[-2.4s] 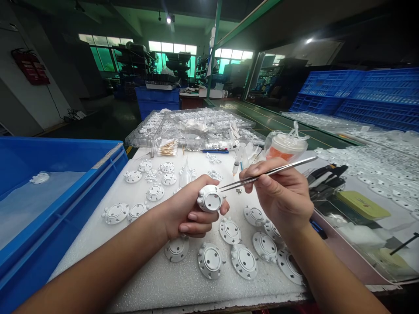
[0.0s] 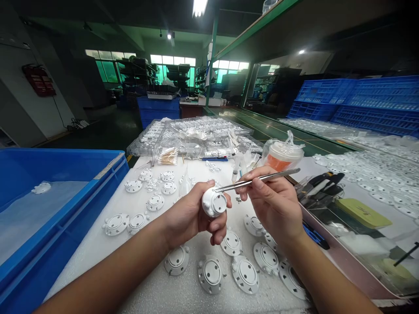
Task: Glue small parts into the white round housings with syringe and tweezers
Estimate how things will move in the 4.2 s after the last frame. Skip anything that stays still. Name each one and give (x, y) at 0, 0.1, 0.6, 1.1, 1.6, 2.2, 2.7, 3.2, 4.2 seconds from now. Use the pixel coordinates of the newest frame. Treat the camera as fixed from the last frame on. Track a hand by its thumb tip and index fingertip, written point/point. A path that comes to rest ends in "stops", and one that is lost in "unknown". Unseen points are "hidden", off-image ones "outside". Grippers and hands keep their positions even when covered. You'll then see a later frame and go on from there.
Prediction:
white round housing: (215, 203) (215, 203) (215, 204) (215, 204) (216, 204) (216, 204) (221, 196) (212, 188) (207, 194)
metal tweezers: (257, 180) (258, 179) (254, 179) (256, 179) (255, 179) (255, 179) (264, 179) (258, 195) (262, 184)
left hand: (212, 182)/(229, 209) (212, 181)/(230, 208) (213, 183)/(230, 210) (212, 183)/(229, 209) (213, 183)/(230, 209) (213, 184)/(230, 210) (213, 180)/(231, 191) (207, 178)/(213, 174) (220, 202)/(215, 192)
right hand: (253, 179)/(250, 179) (253, 179)/(250, 179) (250, 177)/(247, 180) (252, 177)/(249, 179) (250, 177)/(249, 180) (251, 177)/(249, 179) (252, 180)/(253, 174) (235, 184)/(236, 176) (240, 174)/(238, 170)

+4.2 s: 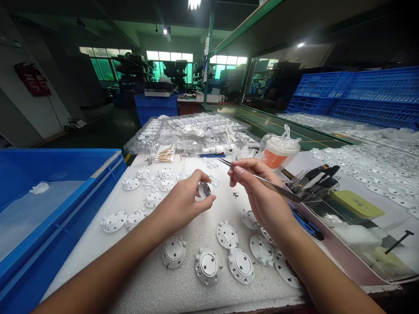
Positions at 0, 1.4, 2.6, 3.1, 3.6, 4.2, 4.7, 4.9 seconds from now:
white round housing: (204, 189) (191, 181) stops
metal tweezers: (257, 178) (228, 212) stops
left hand: (216, 197)/(211, 187) (188, 175)/(186, 172) stops
right hand: (235, 168)/(233, 165) (214, 218)/(215, 219) (215, 219)/(221, 221) (214, 219)/(220, 221) (213, 219)/(218, 220) stops

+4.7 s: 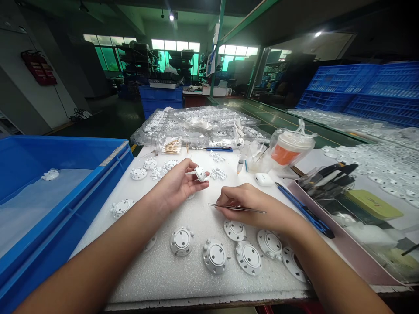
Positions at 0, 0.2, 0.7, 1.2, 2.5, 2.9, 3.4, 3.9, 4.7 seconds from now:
white round housing: (201, 174) (201, 174) (201, 175) (201, 175) (202, 175) (202, 175) (202, 175) (203, 176) (212, 181)
metal tweezers: (237, 208) (237, 208) (237, 206) (237, 206) (236, 206) (238, 207) (238, 207) (260, 188) (256, 179)
left hand: (199, 168)/(198, 165) (198, 168)/(198, 165) (199, 169)/(199, 166) (199, 168)/(199, 167) (200, 168)/(200, 166) (200, 168)/(200, 166) (201, 168)/(201, 166) (202, 170)/(204, 167) (210, 174)/(218, 172)
right hand: (222, 211)/(227, 213) (222, 211)/(226, 212) (222, 209)/(226, 211) (223, 209)/(226, 212) (222, 209)/(226, 211) (223, 210)/(226, 212) (224, 210)/(226, 213) (232, 189)/(240, 192) (231, 176)/(239, 182)

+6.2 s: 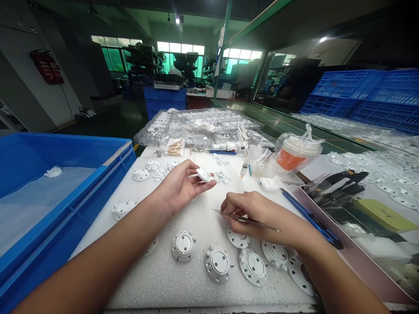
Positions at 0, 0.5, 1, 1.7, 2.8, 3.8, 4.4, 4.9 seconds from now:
white round housing: (204, 175) (204, 175) (204, 175) (216, 186) (218, 189) (213, 181) (200, 170) (200, 171)
metal tweezers: (246, 220) (244, 221) (243, 222) (262, 186) (260, 184) (263, 182) (243, 223) (242, 227)
left hand: (200, 170)/(200, 165) (200, 169)/(201, 165) (200, 169)/(201, 165) (214, 178)/(219, 175) (216, 180)/(222, 178) (210, 175)/(214, 170) (195, 165)/(196, 161) (196, 165)/(197, 162)
right hand: (233, 222)/(235, 222) (231, 222)/(229, 222) (230, 221)/(227, 222) (238, 184)/(246, 190) (239, 182)/(248, 188) (242, 178)/(247, 178) (228, 233)/(229, 230) (232, 235)/(230, 235)

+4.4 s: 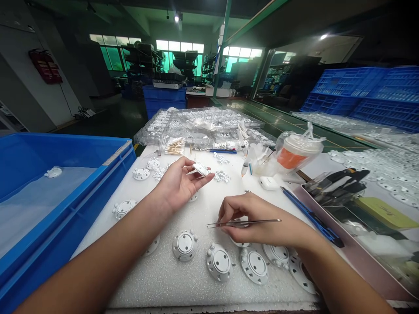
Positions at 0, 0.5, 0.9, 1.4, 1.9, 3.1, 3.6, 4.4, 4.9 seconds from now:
white round housing: (201, 169) (201, 170) (202, 171) (202, 171) (202, 172) (203, 172) (203, 173) (218, 184) (219, 186)
metal tweezers: (244, 222) (244, 226) (244, 226) (244, 226) (245, 224) (243, 225) (243, 225) (262, 184) (262, 183)
left hand: (196, 164)/(197, 161) (196, 164)/(198, 162) (196, 165)/(199, 161) (197, 166)/(199, 162) (198, 165)/(199, 162) (198, 167)/(200, 163) (198, 167)/(200, 163) (216, 176)/(222, 172) (218, 176)/(224, 175)
right hand: (229, 232)/(230, 229) (233, 234)/(231, 234) (234, 233)/(233, 234) (234, 233)/(232, 234) (233, 234)/(232, 232) (230, 234)/(232, 235) (229, 235)/(234, 236) (240, 181)/(247, 187) (240, 180)/(247, 186)

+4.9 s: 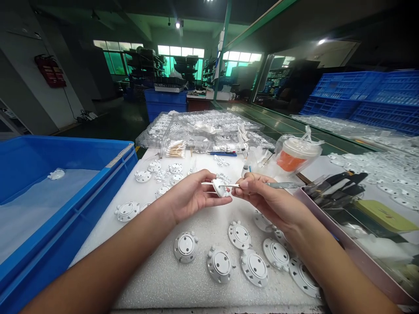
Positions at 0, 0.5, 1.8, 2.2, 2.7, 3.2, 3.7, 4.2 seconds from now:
white round housing: (219, 188) (219, 187) (218, 185) (218, 186) (219, 186) (215, 187) (210, 186) (209, 185)
metal tweezers: (261, 185) (260, 185) (263, 200) (250, 202) (255, 202) (251, 207) (241, 209) (240, 219)
left hand: (218, 178)/(224, 177) (217, 179)/(225, 177) (214, 178)/(222, 176) (215, 178)/(220, 178) (216, 177)/(221, 176) (217, 180)/(224, 178) (208, 169)/(218, 171) (208, 170)/(217, 172)
right hand: (239, 182)/(246, 188) (238, 182)/(247, 189) (241, 186)/(228, 180) (230, 194)/(220, 189) (235, 192)/(225, 185) (231, 196)/(221, 190) (225, 200)/(213, 199) (224, 206)/(210, 205)

